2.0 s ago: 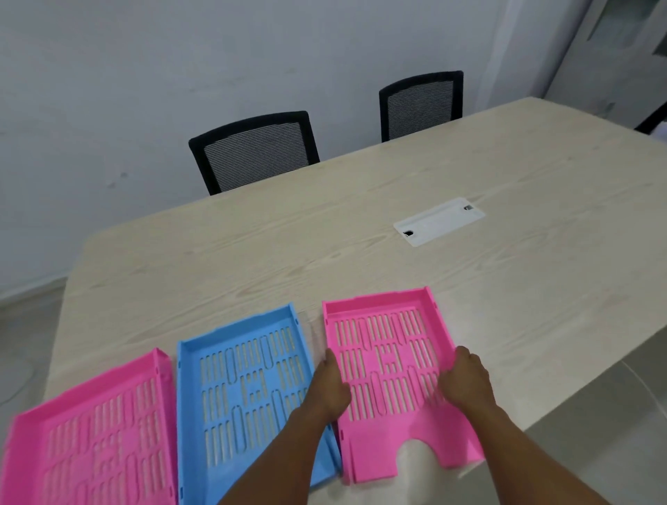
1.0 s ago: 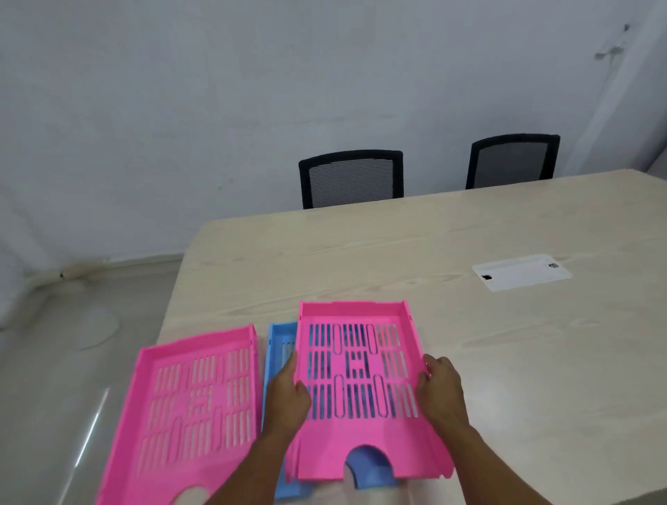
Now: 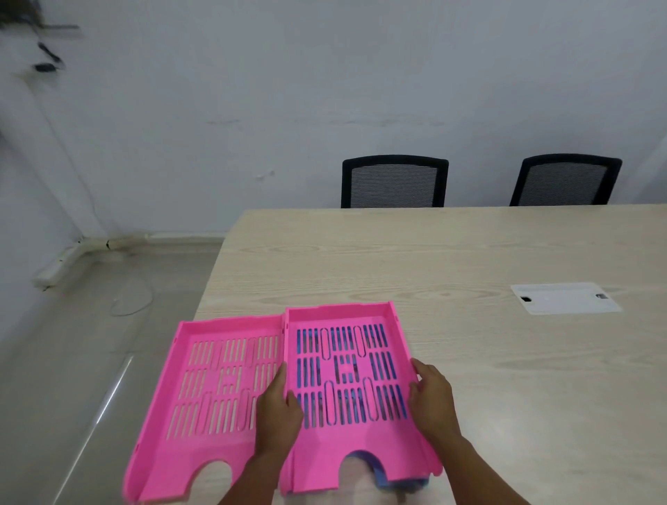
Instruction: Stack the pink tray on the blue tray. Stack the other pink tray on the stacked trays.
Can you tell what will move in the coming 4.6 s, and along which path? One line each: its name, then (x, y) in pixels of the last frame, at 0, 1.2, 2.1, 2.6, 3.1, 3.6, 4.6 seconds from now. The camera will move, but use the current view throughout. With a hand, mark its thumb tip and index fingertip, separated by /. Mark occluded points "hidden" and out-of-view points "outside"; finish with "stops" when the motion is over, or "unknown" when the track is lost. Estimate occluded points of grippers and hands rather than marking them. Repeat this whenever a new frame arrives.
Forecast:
pink plastic tray: (349, 383) (347, 378) (361, 373) stops
left hand: (288, 397)/(280, 362) (296, 391)/(282, 355) (308, 382)/(310, 367) (314, 384)/(317, 375) (307, 383)/(311, 369) (256, 384)/(261, 368) (155, 427)/(141, 410)
right hand: (418, 382)/(406, 364) (412, 393)/(404, 371) (432, 388)/(421, 375) (435, 388)/(425, 374) (427, 390)/(423, 375) (376, 371)/(374, 360) (252, 415)/(276, 380)

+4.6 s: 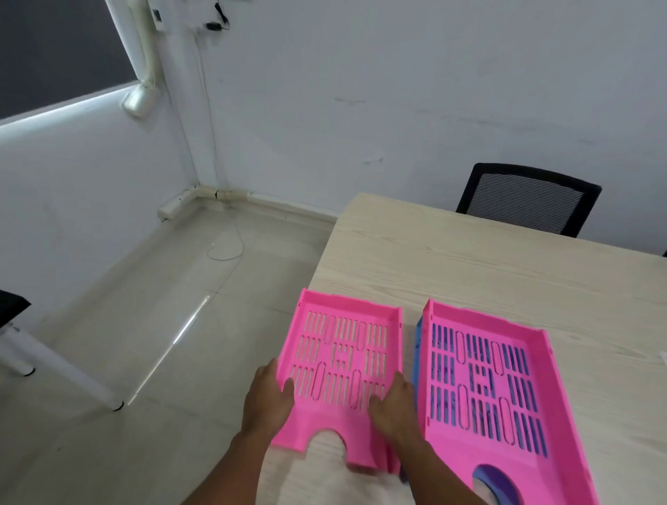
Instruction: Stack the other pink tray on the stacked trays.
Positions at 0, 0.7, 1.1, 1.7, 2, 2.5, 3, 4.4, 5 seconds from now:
pink plastic tray: (340, 368) (410, 336) (503, 381) (503, 382) (505, 381) (496, 381) (509, 377) (499, 387) (494, 389)
left hand: (289, 378)/(274, 358) (344, 350)/(342, 318) (442, 383)/(456, 346) (444, 389)/(443, 348) (445, 382)/(443, 345) (440, 372)/(445, 345) (444, 375)/(450, 376) (462, 398)/(453, 395) (458, 384)/(449, 378)
right hand: (374, 398)/(397, 372) (486, 368)/(481, 335) (594, 424)/(578, 391) (591, 425)/(582, 392) (592, 422)/(584, 393) (577, 429)/(579, 414) (599, 406)/(593, 383) (581, 405)/(539, 416) (576, 407)/(535, 409)

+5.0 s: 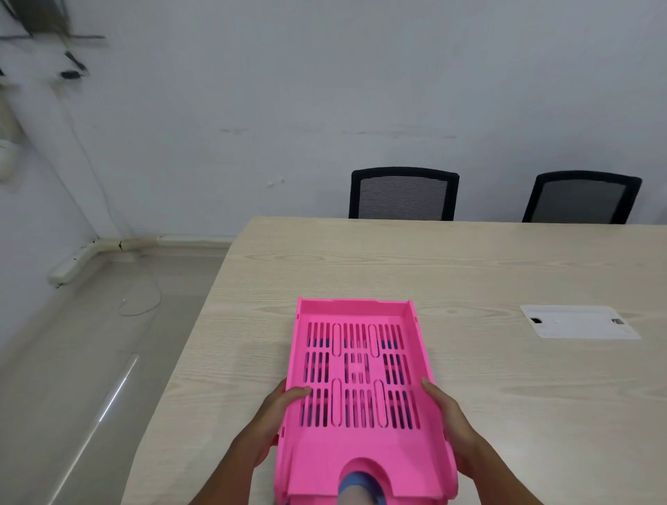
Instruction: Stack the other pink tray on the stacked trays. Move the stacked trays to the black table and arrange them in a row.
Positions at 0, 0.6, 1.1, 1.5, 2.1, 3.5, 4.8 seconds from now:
pink plastic tray: (359, 399) (243, 440) outside outside outside outside outside
blue plastic tray: (359, 412) (250, 450) outside outside outside outside outside
pink plastic tray: (357, 384) (239, 419) outside outside outside outside outside
left hand: (313, 390)/(314, 385) (171, 483)/(179, 467) outside outside unknown
right hand: (420, 381)/(396, 392) (293, 382)/(282, 398) (51, 473)/(58, 497) outside outside outside outside

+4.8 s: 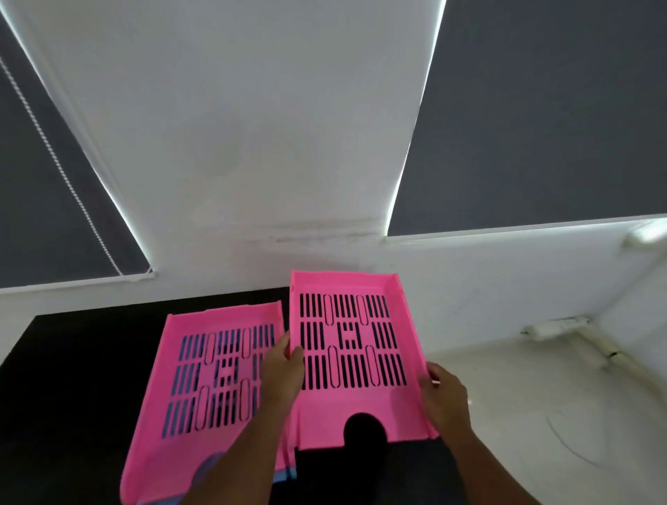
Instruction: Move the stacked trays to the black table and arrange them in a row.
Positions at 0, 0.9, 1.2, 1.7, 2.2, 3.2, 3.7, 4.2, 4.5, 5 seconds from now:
pink plastic tray: (221, 385) (221, 385) (221, 385) (221, 385) (221, 371) (93, 425) (107, 422) (110, 417) stops
pink plastic tray: (352, 349) (358, 374) (359, 372) stops
left hand: (300, 349)/(294, 330) (329, 408)/(310, 377) (321, 386)/(311, 352) (172, 399)/(166, 371) (134, 409)/(148, 398) outside outside (161, 415)/(135, 396) (161, 426)/(148, 403) (167, 419)/(158, 402)
right hand: (427, 377)/(417, 371) (432, 396)/(417, 389) (409, 385)/(409, 374) (297, 373)/(298, 371) (278, 387)/(274, 392) (115, 438)/(111, 417) (138, 419)/(141, 409) (271, 400)/(287, 380) (287, 414)/(304, 405) (292, 411)/(293, 416)

